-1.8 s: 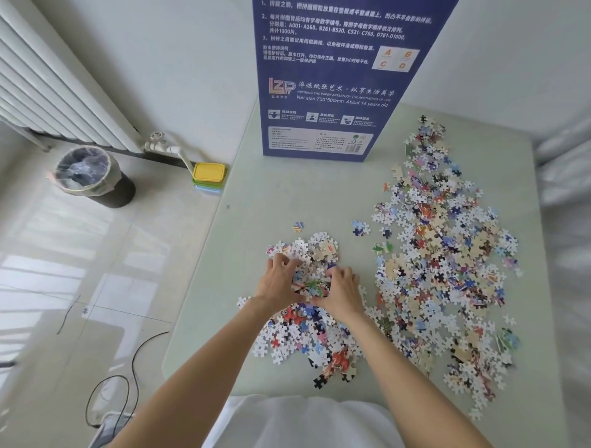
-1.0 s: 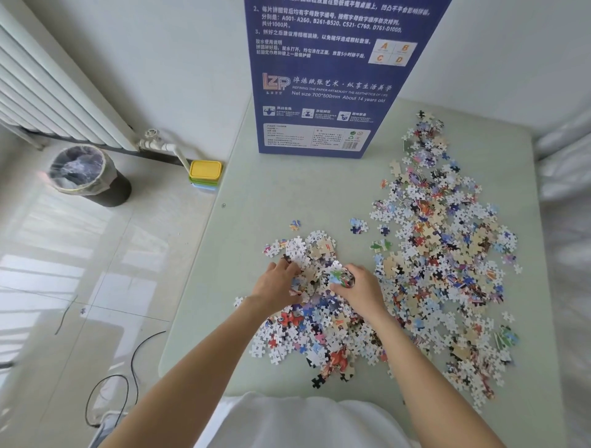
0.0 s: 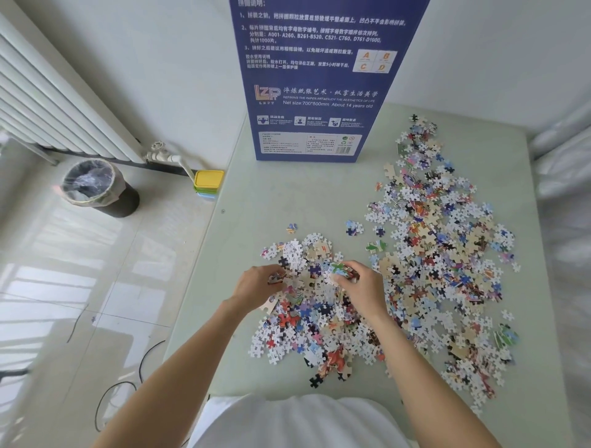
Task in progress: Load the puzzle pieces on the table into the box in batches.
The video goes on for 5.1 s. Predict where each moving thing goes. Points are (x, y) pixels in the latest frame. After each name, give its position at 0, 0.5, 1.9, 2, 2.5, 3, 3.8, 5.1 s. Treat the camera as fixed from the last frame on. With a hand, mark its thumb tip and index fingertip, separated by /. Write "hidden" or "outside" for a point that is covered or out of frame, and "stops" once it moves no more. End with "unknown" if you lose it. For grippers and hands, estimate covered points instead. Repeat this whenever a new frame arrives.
handful of puzzle pieces: (276, 277) (290, 209) hidden hidden hidden hidden hidden hidden
handful of puzzle pieces: (343, 272) (365, 220) outside hidden hidden hidden hidden hidden
handful of puzzle pieces: hidden hidden hidden hidden hidden hidden (307, 293) (303, 257)
handful of puzzle pieces: hidden hidden hidden hidden hidden hidden (325, 297) (366, 265)
left hand: (287, 283)/(284, 273) (300, 212)/(295, 199) outside outside (290, 47)/(295, 40) (309, 285)/(303, 240) (305, 307)/(311, 275) (310, 263)/(308, 251)
right hand: (335, 274)/(341, 261) (354, 227)/(356, 214) outside outside (367, 93)/(358, 87) (338, 314)/(356, 266) (319, 307)/(330, 285) (356, 269)/(368, 252)

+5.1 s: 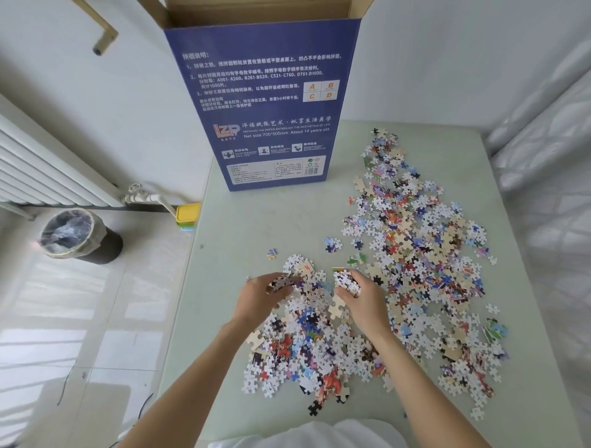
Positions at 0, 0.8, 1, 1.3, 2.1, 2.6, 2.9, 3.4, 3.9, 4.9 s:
handful of puzzle pieces: (284, 282) outside outside outside hidden hidden hidden hidden hidden hidden
handful of puzzle pieces: (346, 281) outside outside outside (266, 6) hidden hidden hidden hidden hidden
left hand: (291, 288)/(288, 275) outside outside outside (239, 20)/(239, 10) (240, 80)/(249, 83) (276, 230)/(273, 209) (299, 253)/(289, 229) (302, 284)/(303, 261) (299, 336)/(275, 284)
right hand: (336, 287)/(346, 268) outside outside outside (262, 3)/outside (301, 83)/(294, 78) (343, 233)/(339, 222) (357, 231)/(365, 209) (312, 301)/(305, 281) (310, 337)/(313, 276)

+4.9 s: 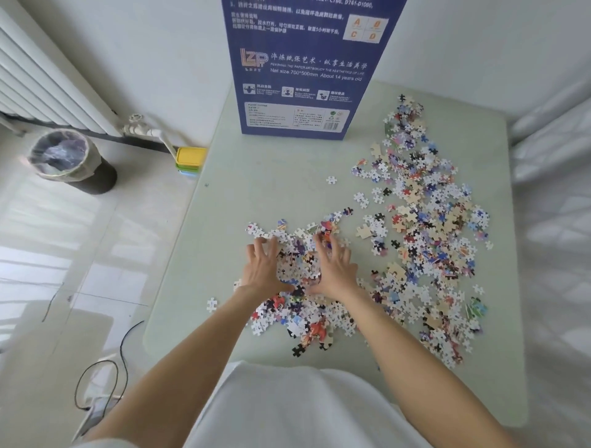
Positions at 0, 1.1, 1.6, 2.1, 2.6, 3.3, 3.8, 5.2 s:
handful of puzzle pieces: (288, 266) (288, 269) (281, 263) (270, 251) (287, 183) outside outside hidden
handful of puzzle pieces: (311, 266) (304, 266) (314, 263) (333, 258) (379, 119) outside outside hidden
left hand: (294, 286)/(277, 234) (293, 281)/(293, 256) (281, 268)/(283, 249) (276, 260)/(273, 242) (291, 194)/(290, 179) outside outside outside
right hand: (303, 289)/(316, 232) (303, 283)/(302, 249) (311, 267)/(311, 253) (325, 261)/(326, 248) (361, 118)/(359, 103) outside outside outside

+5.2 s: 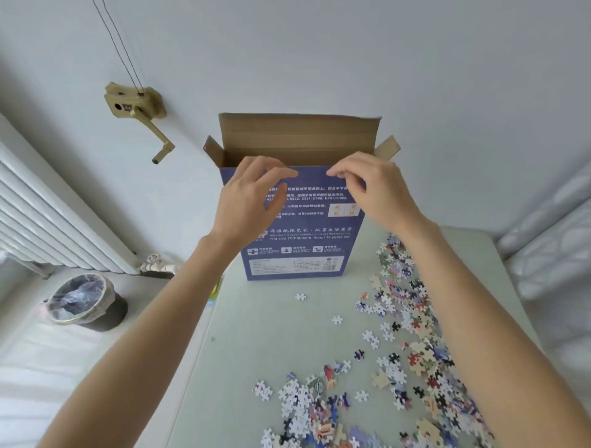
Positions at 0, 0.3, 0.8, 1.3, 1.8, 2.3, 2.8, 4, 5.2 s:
handful of puzzle pieces: hidden hidden hidden hidden hidden hidden hidden (360, 396) (345, 378)
handful of puzzle pieces: hidden hidden hidden hidden hidden hidden hidden (388, 400) (392, 388)
large pile of puzzle pieces: (420, 356) (420, 356) (420, 356) (486, 287) (474, 273) (478, 373) (478, 379) outside (363, 373)
left hand: (282, 179)/(291, 170) (314, 286)/(318, 274) (354, 330)/(343, 303) (400, 256)/(392, 238) (408, 255)/(409, 245) (397, 348)/(395, 332) (366, 319)/(358, 294) (372, 414)/(365, 365) (344, 376)/(346, 370)
right hand: (351, 170)/(332, 171) (385, 309)/(373, 302) (427, 300)/(437, 281) (428, 275)/(434, 259) (415, 258)/(413, 246) (396, 351)/(391, 338) (480, 319)/(487, 307) (383, 399)/(391, 371) (388, 390)/(388, 372)

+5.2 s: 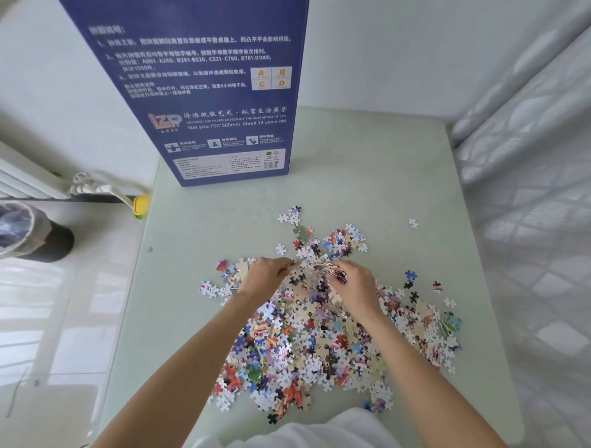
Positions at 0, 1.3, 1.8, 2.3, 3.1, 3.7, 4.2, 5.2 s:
handful of puzzle pieces: (289, 268) outside outside hidden hidden hidden hidden hidden
handful of puzzle pieces: (331, 271) outside outside outside hidden hidden hidden hidden
handful of puzzle pieces: hidden hidden hidden hidden hidden (309, 289) (315, 286) (333, 286)
left hand: (287, 266)/(290, 262) outside outside outside (243, 183)/(245, 163) (300, 315)/(299, 266) (301, 303)/(297, 277) (304, 286)/(302, 272)
right hand: (327, 273)/(329, 257) outside outside outside (312, 196)/(307, 181) (300, 303)/(302, 259) (306, 298)/(315, 272) (330, 298)/(330, 274)

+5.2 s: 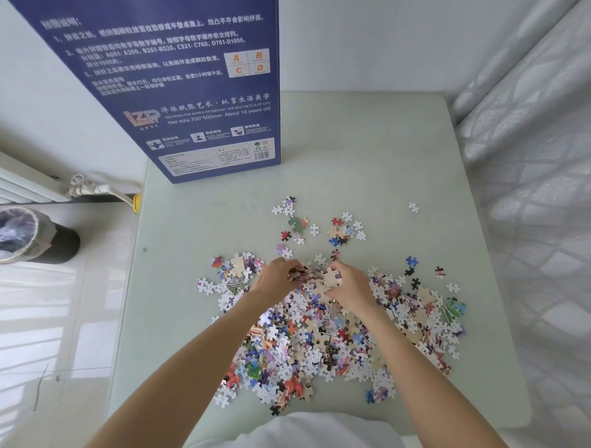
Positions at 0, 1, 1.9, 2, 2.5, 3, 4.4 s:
handful of puzzle pieces: (298, 274) (261, 257) outside outside outside hidden hidden
handful of puzzle pieces: (331, 277) (332, 269) outside outside outside hidden hidden
large pile of puzzle pieces: (323, 334) (323, 334) (323, 334) (323, 334) (323, 334) (323, 334) (315, 325)
left hand: (301, 279)/(299, 264) (264, 262)/(269, 248) outside outside outside outside (304, 245)/(303, 216)
right hand: (328, 290)/(328, 265) (315, 275)/(319, 268) outside outside outside outside (319, 264)/(310, 244)

